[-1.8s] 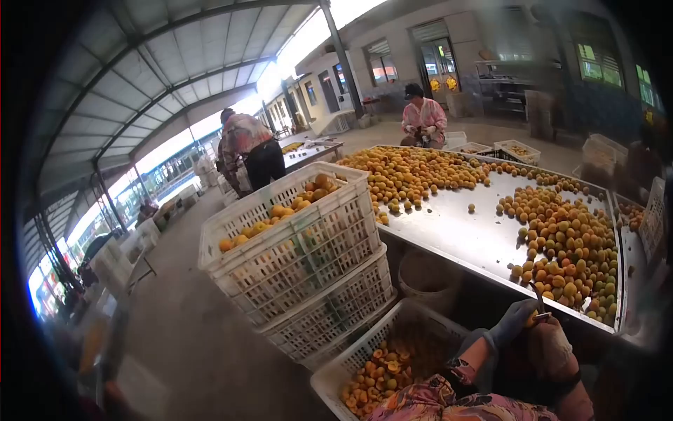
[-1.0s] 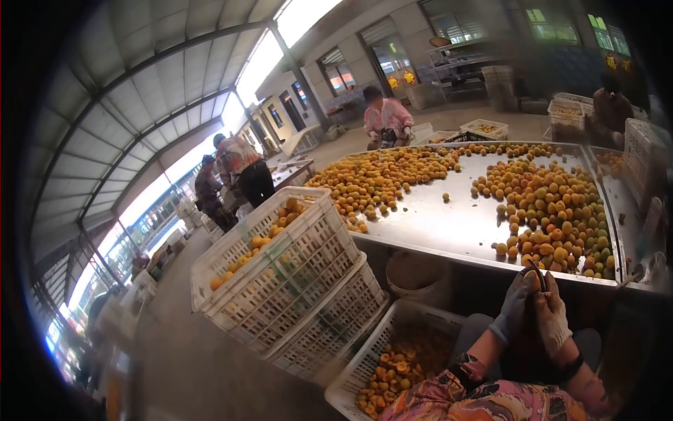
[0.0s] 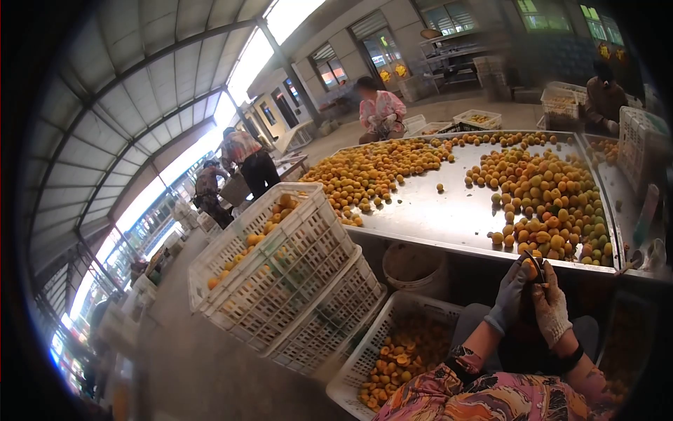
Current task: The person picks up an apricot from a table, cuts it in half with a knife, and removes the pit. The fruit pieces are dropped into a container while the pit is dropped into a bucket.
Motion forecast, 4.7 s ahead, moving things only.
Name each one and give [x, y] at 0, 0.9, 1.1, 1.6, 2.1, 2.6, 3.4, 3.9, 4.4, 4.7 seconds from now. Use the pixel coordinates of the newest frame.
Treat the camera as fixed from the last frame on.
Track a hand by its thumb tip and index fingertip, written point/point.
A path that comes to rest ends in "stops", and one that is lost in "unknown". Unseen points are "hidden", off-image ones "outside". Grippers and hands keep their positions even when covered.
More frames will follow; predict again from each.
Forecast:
curved knife with red handle: [543, 277] [542, 283] [544, 283] [549, 281] [545, 282] [543, 287] [543, 295] [549, 295] [541, 306] [539, 310]
orange apricot: [530, 269] [525, 269] [523, 268] [534, 268] [530, 267] [534, 271] [535, 277] [543, 288] [539, 297] [536, 303]
left hand: [524, 265]/[532, 253] [520, 266]/[530, 258] [518, 266]/[525, 254] [528, 265]/[539, 261] [528, 266]/[532, 254] [533, 273]/[534, 258] [533, 272]/[538, 270] [551, 294]/[546, 282] [545, 304]/[545, 290] [536, 310]/[544, 291]
right hand: [536, 287]/[547, 260] [536, 290]/[548, 267] [539, 288]/[550, 266] [544, 289]/[556, 266] [544, 290]/[556, 269] [541, 296]/[553, 273] [543, 302]/[554, 282] [543, 300]/[549, 297] [541, 312]/[540, 306] [539, 318]/[537, 313]

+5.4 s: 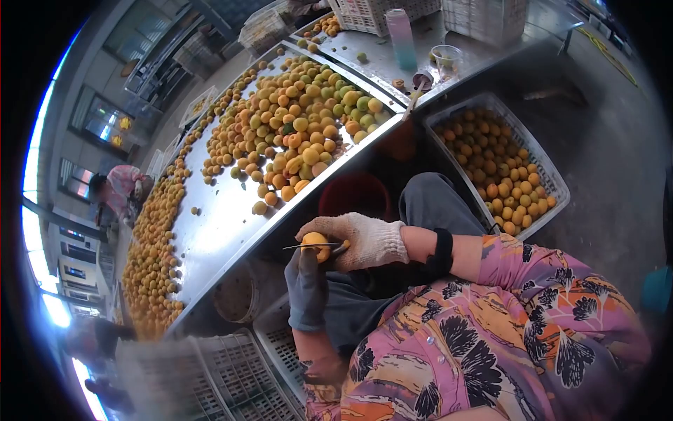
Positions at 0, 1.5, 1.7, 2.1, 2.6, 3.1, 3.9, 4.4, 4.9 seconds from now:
curved knife with red handle: [334, 245] [359, 148] [370, 148] [382, 140] [398, 130] [391, 129] [384, 145] [322, 249] [346, 179]
orange apricot: [314, 247] [333, 246] [349, 240] [355, 237] [363, 232] [371, 228] [341, 232] [308, 237] [254, 295]
left hand: [304, 251]/[322, 241] [302, 235]/[336, 222] [325, 228]/[347, 218] [370, 219]/[381, 201] [388, 220]/[348, 195] [339, 202]/[363, 212] [316, 214]/[350, 201] [289, 232]/[321, 215] [233, 287]/[242, 276]
right hand: [328, 265]/[298, 233] [332, 141]/[318, 163] [341, 139]/[328, 158] [310, 229]/[295, 217] [406, 177]/[370, 132] [370, 119]/[364, 142] [371, 112]/[358, 131] [327, 246]/[313, 231] [335, 185]/[332, 166]

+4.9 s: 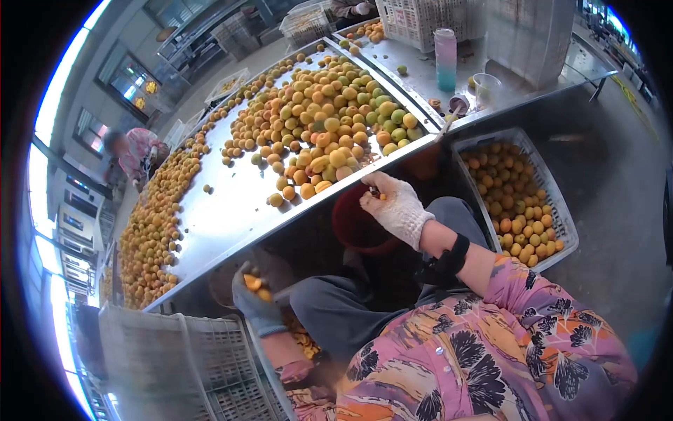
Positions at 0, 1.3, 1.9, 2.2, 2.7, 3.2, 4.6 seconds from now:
curved knife with red handle: [374, 191] [338, 191] [350, 222] [344, 236] [346, 235] [346, 240] [351, 242]
yellow-orange apricot: [276, 199] [286, 196] [332, 225] [331, 235] [334, 239] [312, 226] [328, 229]
left hand: [236, 275]/[248, 266] [286, 195]/[288, 182] [312, 218]/[337, 203] [314, 224]/[333, 216] [315, 229]/[332, 225] [284, 222]/[310, 202] [306, 217]/[331, 207]
right hand: [363, 194]/[363, 174] [338, 204]/[333, 170] [356, 231]/[345, 182] [354, 249]/[349, 200] [348, 247]/[350, 221] [339, 251]/[347, 207] [354, 252]/[358, 216]

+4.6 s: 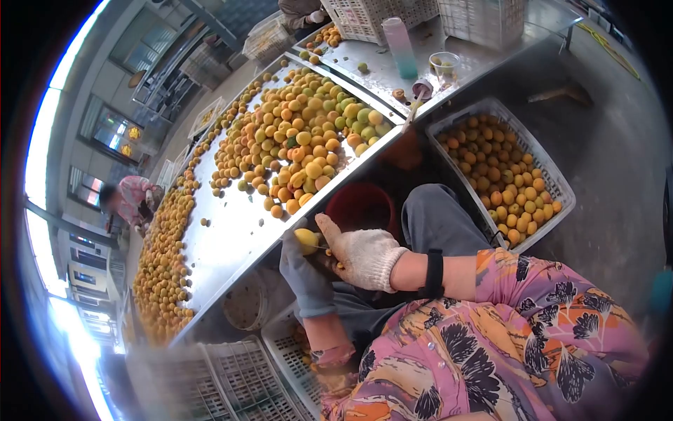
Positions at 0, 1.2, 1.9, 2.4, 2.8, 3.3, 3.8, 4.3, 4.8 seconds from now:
curved knife with red handle: [327, 249] [335, 247] [346, 244] [341, 247] [360, 182] [348, 188] [335, 186] [357, 179] [331, 210]
yellow-orange apricot: [305, 241] [315, 242] [335, 246] [330, 248] [334, 259] [342, 260] [352, 267] [335, 263] [322, 248]
left hand: [279, 235]/[304, 221] [303, 234]/[317, 225] [336, 256]/[336, 238] [325, 246]/[330, 235] [318, 245]/[334, 239] [315, 245]/[339, 242] [329, 246]/[346, 250] [315, 245]/[340, 241] [309, 234]/[324, 229]
right hand: [331, 257]/[330, 223] [345, 251]/[339, 226] [353, 259]/[341, 251] [353, 275]/[346, 268] [326, 172]/[327, 177] [311, 183]/[306, 183] [298, 184]/[298, 192] [342, 147]/[338, 164] [315, 218]/[320, 211]

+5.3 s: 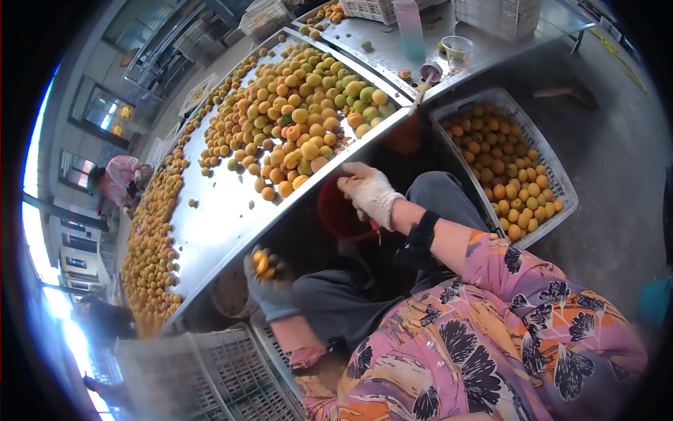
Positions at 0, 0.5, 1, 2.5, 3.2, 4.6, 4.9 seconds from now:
curved knife with red handle: [365, 202] [373, 207] [372, 197] [324, 241] [326, 244] [319, 251] [324, 242]
orange apricot: [268, 193] [268, 193] [267, 188] [310, 254] [298, 251] [294, 252] [305, 243]
left hand: [246, 259]/[257, 249] [248, 236]/[245, 239] [272, 184]/[264, 199] [291, 235]/[311, 237] [268, 237]/[306, 217] [269, 244]/[293, 215] [277, 234]/[299, 212]
right hand: [340, 182]/[340, 169] [362, 184]/[363, 187] [355, 189]/[354, 187] [328, 251]/[328, 223] [327, 256]/[328, 222] [321, 261]/[329, 238] [327, 253]/[334, 230]

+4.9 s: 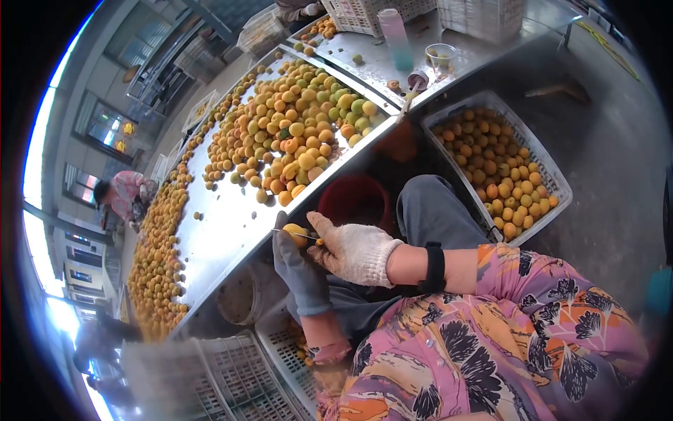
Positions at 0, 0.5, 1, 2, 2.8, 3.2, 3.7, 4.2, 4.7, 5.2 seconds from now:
curved knife with red handle: [316, 240] [316, 237] [330, 238] [336, 251] [331, 241] [327, 272] [346, 171] [335, 188] [348, 185] [362, 178]
orange apricot: [294, 236] [303, 231] [315, 235] [324, 249] [316, 244] [311, 259] [333, 266] [352, 272] [357, 280] [333, 268]
left hand: [273, 233]/[294, 215] [279, 233]/[301, 214] [310, 226]/[320, 221] [333, 250]/[326, 225] [317, 247]/[321, 250] [282, 248]/[303, 227] [299, 242]/[339, 242] [319, 236]/[352, 246] [326, 241]/[361, 254] [303, 242]/[337, 247]
right hand: [319, 249]/[325, 229] [321, 246]/[325, 225] [338, 246]/[337, 227] [340, 263]/[337, 253] [329, 247]/[310, 220] [329, 265]/[299, 239] [319, 156]/[300, 181] [299, 189]/[296, 217] [338, 141]/[328, 178] [362, 125]/[350, 148]

